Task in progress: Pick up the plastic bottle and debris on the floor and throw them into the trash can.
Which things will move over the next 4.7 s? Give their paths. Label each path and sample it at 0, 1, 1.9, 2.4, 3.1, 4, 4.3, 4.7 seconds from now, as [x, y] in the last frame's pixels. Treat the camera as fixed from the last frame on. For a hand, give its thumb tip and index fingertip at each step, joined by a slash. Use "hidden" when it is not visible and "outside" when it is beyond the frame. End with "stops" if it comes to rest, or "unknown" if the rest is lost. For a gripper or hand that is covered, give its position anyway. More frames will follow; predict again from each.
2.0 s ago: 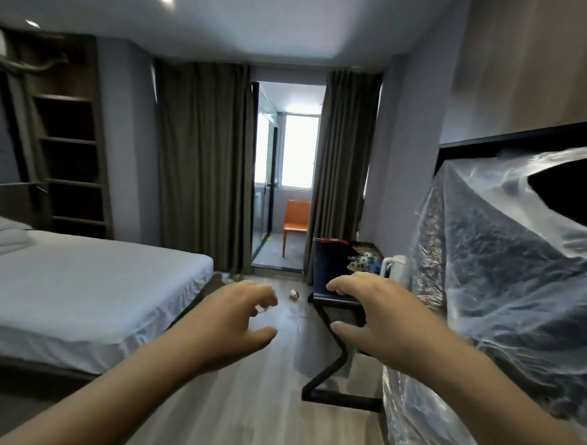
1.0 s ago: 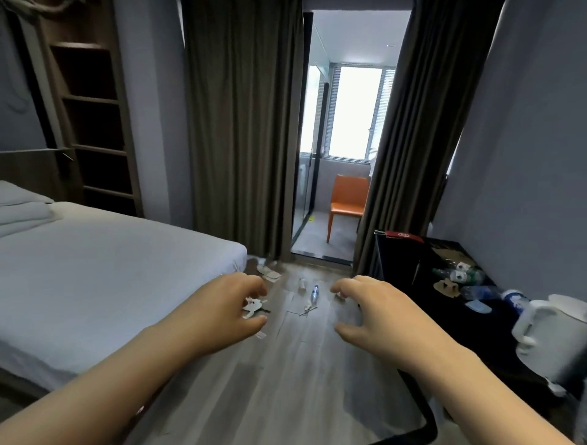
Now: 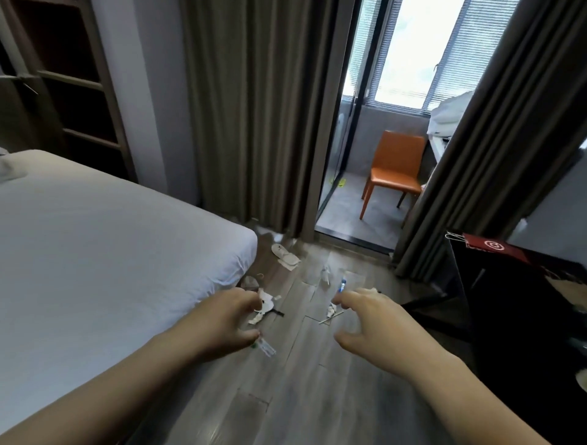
left hand: [261, 329]/[260, 310] [276, 260]/[274, 260] [249, 334]/[248, 324] [248, 345]/[245, 333] [247, 345]/[244, 334] [244, 350]/[241, 340] stops
right hand: [335, 331]/[326, 298] [305, 247]/[302, 241] [267, 324]/[265, 317] [271, 324]/[273, 315] [269, 336]/[267, 328] [262, 341]/[270, 321] [261, 344]/[267, 328] [262, 343]/[265, 335]

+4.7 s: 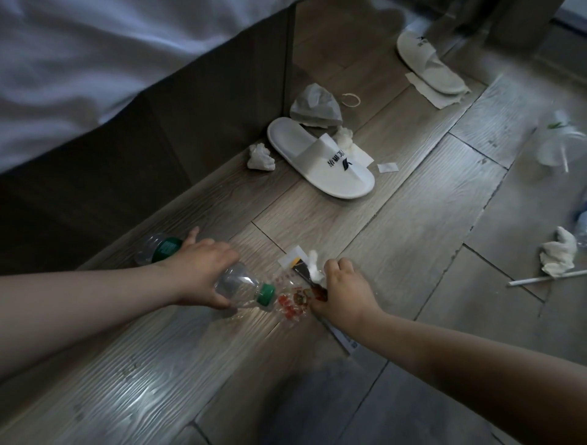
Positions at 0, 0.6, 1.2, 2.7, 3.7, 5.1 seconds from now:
clear plastic bottle with green cap and label: [205, 272] [204, 271] [239, 258] hidden hidden hidden
bunch of plastic wrappers and paper scraps: [307, 292] [307, 289] [359, 252] hidden hidden hidden
left hand: [238, 303]/[241, 261] [236, 304]/[240, 260] [277, 289]/[268, 246] unknown
right hand: [308, 297]/[325, 272] [310, 301]/[324, 287] [358, 270]/[358, 275] unknown

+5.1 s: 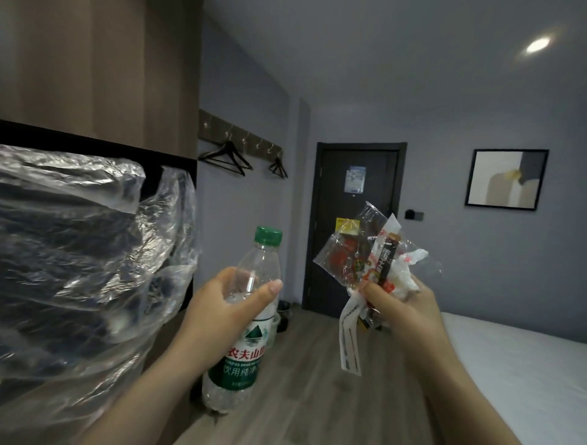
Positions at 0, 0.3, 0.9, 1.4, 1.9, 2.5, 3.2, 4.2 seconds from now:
clear plastic bottle with green cap and label: [246, 323] [230, 269] [234, 253] [245, 244] [251, 241] [274, 244] [269, 247] [264, 277]
bunch of plastic wrappers and paper scraps: [374, 261] [316, 234] [287, 233] [283, 231] [287, 236] [302, 241] [290, 244] [275, 284]
left hand: [277, 288]/[264, 285] [252, 242]/[243, 246] [245, 240]/[239, 241] [251, 234]/[249, 236] [260, 234]/[256, 236] [281, 239]/[276, 241] [273, 246]/[270, 245] [267, 277]/[261, 279]
right hand: [363, 284]/[369, 287] [310, 249]/[313, 250] [282, 241]/[283, 240] [281, 238]/[281, 236] [284, 242]/[285, 242] [300, 244]/[300, 245] [289, 246]/[289, 247] [275, 284]/[277, 285]

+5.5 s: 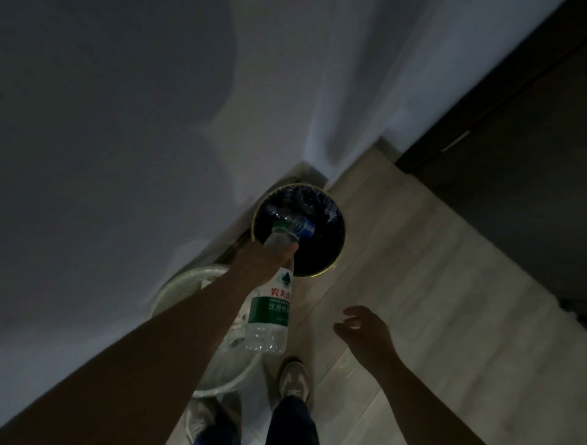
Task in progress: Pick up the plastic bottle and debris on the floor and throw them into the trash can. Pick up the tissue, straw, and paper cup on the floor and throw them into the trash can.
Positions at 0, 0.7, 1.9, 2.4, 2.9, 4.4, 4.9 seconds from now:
clear plastic bottle with green cap and label: [273, 289] [319, 238] hidden hidden hidden hidden hidden
left hand: [299, 242]/[277, 261] [313, 255]/[299, 242] unknown
right hand: [335, 326]/[341, 312] [346, 306]/[352, 296] unknown

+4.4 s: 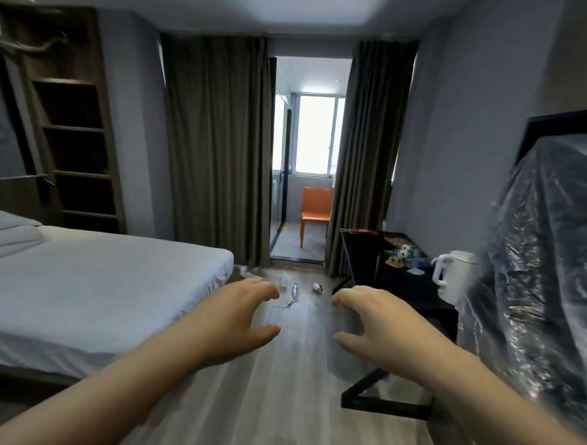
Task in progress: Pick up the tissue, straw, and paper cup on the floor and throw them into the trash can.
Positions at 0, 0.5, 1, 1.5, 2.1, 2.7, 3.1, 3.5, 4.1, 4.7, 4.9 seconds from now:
left hand: [283, 322]/[285, 294] [249, 255]/[252, 243] [273, 232]/[274, 227] [277, 225]/[277, 221] [282, 221]/[283, 219] [297, 220]/[296, 220] [296, 223]/[295, 223] [294, 234]/[293, 235] [294, 273]/[291, 273] [293, 297]/[291, 294] [294, 299]/[292, 293]
right hand: [330, 330]/[321, 295] [281, 263]/[283, 250] [299, 237]/[298, 230] [297, 230]/[296, 226] [298, 224]/[300, 222] [312, 223]/[313, 223] [310, 226]/[312, 226] [308, 234]/[310, 235] [308, 267]/[309, 267] [304, 292]/[303, 291] [304, 292]/[303, 291]

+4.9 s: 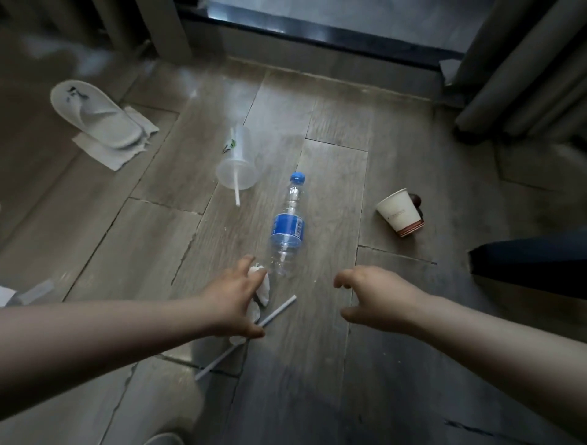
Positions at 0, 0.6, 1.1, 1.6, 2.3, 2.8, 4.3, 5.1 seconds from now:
crumpled tissue and white straw: [254, 307] [251, 307] [247, 298] [244, 267] [245, 265] [242, 262] [247, 231] hidden
white paper cup with red stripe: [400, 213] [400, 213] [400, 213] [400, 213] [400, 213] [393, 215] [372, 241] hidden
left hand: [267, 333]/[267, 264] [252, 325]/[252, 292] [245, 312]/[251, 290] [246, 274]/[247, 265] [251, 272]/[249, 268] [250, 265]/[247, 264] [255, 237]/[252, 237] unknown
right hand: [338, 307]/[331, 277] [357, 304]/[350, 278] [370, 280]/[368, 256] [397, 236]/[406, 210] [392, 240]/[403, 210] [384, 221]/[419, 184] [361, 256]/[369, 232] unknown

